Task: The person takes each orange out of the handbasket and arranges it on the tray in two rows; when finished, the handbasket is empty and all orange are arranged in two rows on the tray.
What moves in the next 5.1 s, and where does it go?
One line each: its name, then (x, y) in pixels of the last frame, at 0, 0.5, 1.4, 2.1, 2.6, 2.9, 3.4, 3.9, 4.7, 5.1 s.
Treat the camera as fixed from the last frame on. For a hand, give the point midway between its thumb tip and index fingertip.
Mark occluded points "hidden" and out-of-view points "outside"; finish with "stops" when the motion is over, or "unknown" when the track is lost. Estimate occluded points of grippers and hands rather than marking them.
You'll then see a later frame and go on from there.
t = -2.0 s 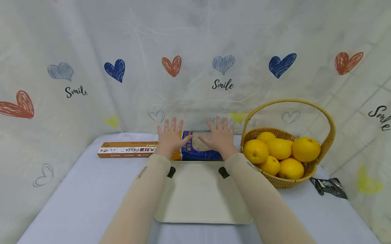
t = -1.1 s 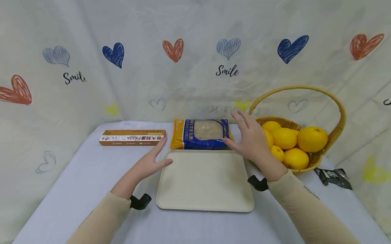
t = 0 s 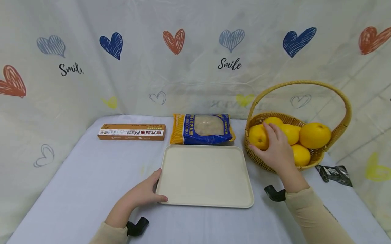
orange: (259, 137) (258, 136) (211, 134) (177, 147) (172, 148) stops
right hand: (262, 134) (264, 137) (217, 132) (181, 143) (175, 144) (173, 145) (173, 146) (175, 146) (235, 124) (295, 118)

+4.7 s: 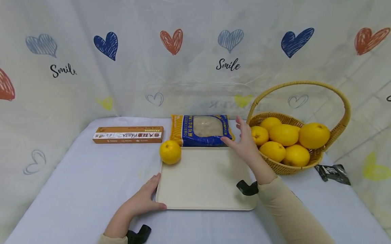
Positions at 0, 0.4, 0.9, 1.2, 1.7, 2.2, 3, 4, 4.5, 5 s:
orange: (314, 136) (314, 136) (312, 134) (312, 134) (312, 134) (313, 135) (313, 136) (315, 136) (304, 129) (258, 123)
right hand: (235, 126) (295, 119) (316, 125) (318, 128) (321, 131) (321, 133) (319, 136) (321, 135) (311, 130) (266, 124)

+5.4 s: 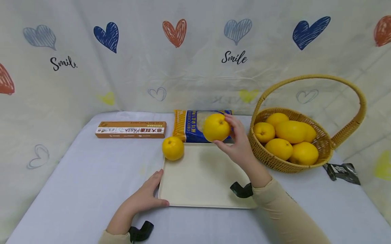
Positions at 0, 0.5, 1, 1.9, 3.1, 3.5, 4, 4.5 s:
orange: (216, 128) (201, 138) (197, 146) stops
right hand: (225, 130) (208, 139) (203, 145) (202, 144) (289, 119) (302, 123) (300, 125) (299, 126)

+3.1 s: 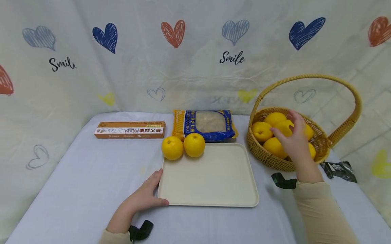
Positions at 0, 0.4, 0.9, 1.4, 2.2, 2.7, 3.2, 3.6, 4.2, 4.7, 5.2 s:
orange: (285, 129) (285, 129) (288, 130) (287, 129) (293, 126) (276, 127) (250, 133) (239, 135) (222, 140) (217, 143) (215, 143)
right hand: (286, 118) (299, 122) (297, 124) (296, 125) (302, 124) (283, 124) (256, 131) (246, 132) (228, 140) (223, 140) (222, 140)

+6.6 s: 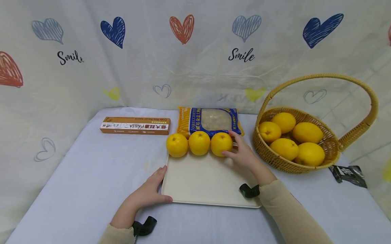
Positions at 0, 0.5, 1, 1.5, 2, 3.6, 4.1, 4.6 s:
orange: (284, 148) (284, 148) (284, 148) (284, 148) (287, 148) (261, 138) (248, 142) (245, 145)
right hand: (230, 141) (258, 135) (295, 136) (293, 142) (289, 146) (269, 134) (255, 139) (252, 141)

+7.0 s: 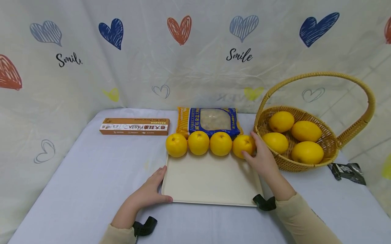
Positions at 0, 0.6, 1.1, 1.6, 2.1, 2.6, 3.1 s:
orange: (275, 143) (275, 143) (275, 143) (275, 143) (274, 142) (273, 142) (281, 132)
right hand: (253, 142) (255, 142) (282, 132) (280, 134) (277, 139) (277, 139) (288, 129)

